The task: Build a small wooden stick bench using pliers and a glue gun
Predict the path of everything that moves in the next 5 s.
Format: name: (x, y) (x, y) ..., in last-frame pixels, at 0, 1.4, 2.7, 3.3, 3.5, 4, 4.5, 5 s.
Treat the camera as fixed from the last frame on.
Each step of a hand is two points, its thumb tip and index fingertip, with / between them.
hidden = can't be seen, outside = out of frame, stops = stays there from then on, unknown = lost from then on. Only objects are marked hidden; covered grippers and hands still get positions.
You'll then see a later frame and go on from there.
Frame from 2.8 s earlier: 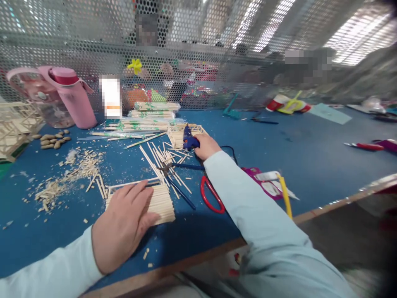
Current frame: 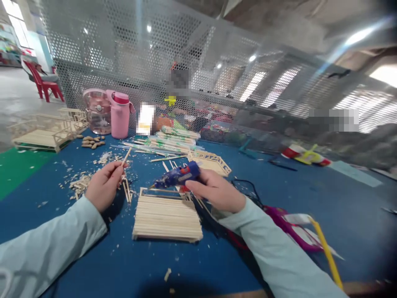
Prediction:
blue hot glue gun: (180, 175) (236, 157) (212, 170) (216, 172) stops
wooden stick bench: (167, 216) (167, 216) (167, 216) (167, 216) (167, 216) (167, 216) (168, 214) (166, 201)
thin wooden stick: (125, 160) (173, 190) hidden hidden hidden hidden hidden hidden
left hand: (127, 166)/(128, 167) (168, 187)/(171, 192) (140, 171)/(141, 172) (134, 182)/(135, 172) (134, 190)/(140, 176) (135, 194)/(142, 181) (143, 191)/(138, 180) (146, 195)/(137, 170)
right hand: (186, 182)/(185, 188) (229, 155)/(227, 157) (216, 176)/(210, 166) (175, 246)/(167, 199) (174, 243)/(167, 201) (173, 242)/(165, 197) (175, 201)/(167, 186) (221, 161)/(212, 161)

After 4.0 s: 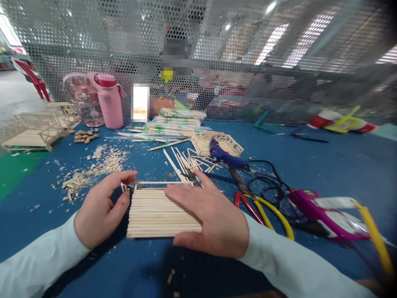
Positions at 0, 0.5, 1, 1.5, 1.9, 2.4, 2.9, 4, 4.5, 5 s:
wooden stick bench: (164, 211) (167, 210) (163, 197) (163, 188) (163, 186) (163, 188) (162, 188) (165, 192) (160, 187) (165, 212)
left hand: (127, 191)/(135, 175) (135, 187)/(132, 174) (136, 192)/(128, 163) (139, 190)/(132, 180) (139, 190)/(133, 181) (131, 178)/(131, 177) (133, 178)/(133, 179) (133, 181)/(131, 179) (134, 188)/(131, 181) (139, 188)/(125, 181)
right hand: (173, 243)/(162, 192) (170, 198)/(162, 179) (229, 141)/(216, 142) (199, 179)/(195, 176) (194, 180)/(189, 181) (191, 188)/(188, 177) (191, 188)/(189, 175) (197, 176)/(191, 182) (188, 185)/(184, 184) (192, 173)/(197, 183)

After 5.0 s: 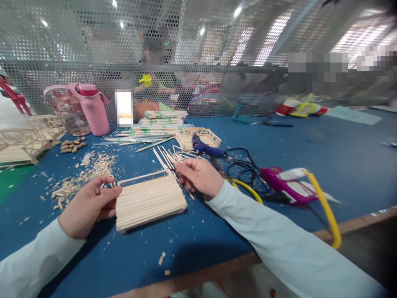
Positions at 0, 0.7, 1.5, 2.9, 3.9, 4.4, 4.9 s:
left hand: (126, 184)/(114, 180) (127, 185)/(123, 180) stops
right hand: (173, 165)/(180, 174) (177, 180)/(180, 180) (188, 170)/(182, 175) (191, 165)/(193, 159) (186, 164)/(195, 170) (190, 164)/(180, 160) (179, 179)/(174, 176)

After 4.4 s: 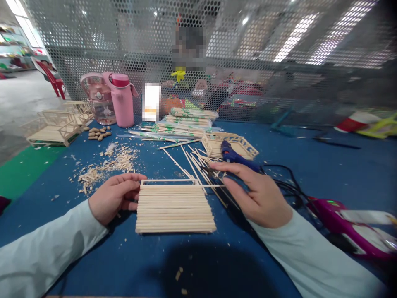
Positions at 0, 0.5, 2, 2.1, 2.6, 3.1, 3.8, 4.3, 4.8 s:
dark blue-handled pliers: (218, 178) (218, 178) (218, 178) (218, 178) (218, 178) (218, 178) (221, 126) (259, 138) (206, 155)
thin wooden stick: (185, 185) (177, 186) (201, 180) (202, 181) (193, 164) (196, 163) (220, 171) (230, 177) (180, 132)
left hand: (142, 185)/(146, 179) (143, 186)/(146, 180) (200, 185)/(194, 188) (201, 185)/(195, 188) (192, 168)/(187, 173) (195, 168)/(193, 169) (216, 180)/(207, 196) (229, 188)/(225, 195) (181, 143)/(180, 154)
right hand: (226, 178)/(213, 170) (208, 192)/(202, 187) (213, 188)/(198, 182) (211, 188)/(196, 182) (222, 190)/(233, 197) (227, 193)/(226, 192) (233, 181)/(229, 163) (272, 210)/(235, 133) (223, 196)/(200, 146)

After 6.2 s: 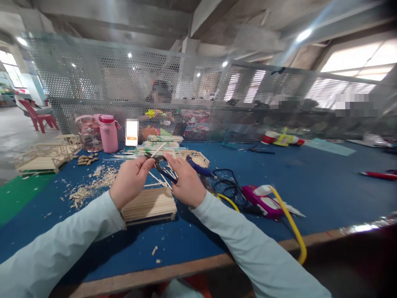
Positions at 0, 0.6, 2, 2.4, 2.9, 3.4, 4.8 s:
dark blue-handled pliers: (164, 166) (174, 180) (176, 174) stops
thin wooden stick: (152, 156) (155, 170) (145, 185) (144, 185) (146, 185) (149, 185) (149, 185)
left hand: (151, 159)/(152, 170) (153, 171)/(161, 161) (130, 186)/(131, 186) (127, 186)/(131, 185) (131, 188)/(131, 187) (134, 183)/(131, 189) (130, 186)/(132, 183)
right hand: (172, 179)/(161, 153) (173, 190)/(175, 175) (164, 185)/(161, 189) (165, 184)/(159, 187) (165, 185)/(160, 189) (171, 186)/(167, 187) (170, 187)/(168, 188)

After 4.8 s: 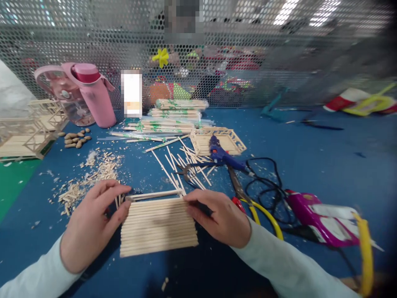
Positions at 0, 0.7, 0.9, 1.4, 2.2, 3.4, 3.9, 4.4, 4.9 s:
blue hot glue gun: (225, 156) (225, 156) (221, 156) (259, 133) (233, 185) (243, 185) (162, 184) (157, 186) (206, 168)
thin wooden stick: (156, 199) hidden hidden hidden hidden hidden (106, 181) (109, 182) (114, 184)
left hand: (129, 202)/(132, 192) (176, 238)/(177, 211) (176, 235)/(177, 209) (174, 240)/(178, 212) unknown
right hand: (188, 206)/(183, 203) (217, 177)/(206, 166) (231, 166)/(224, 148) (248, 143)/(246, 138) (240, 195)/(226, 194) (245, 194)/(244, 197) (166, 191)/(164, 190) (160, 192)/(157, 186) (207, 174)/(198, 171)

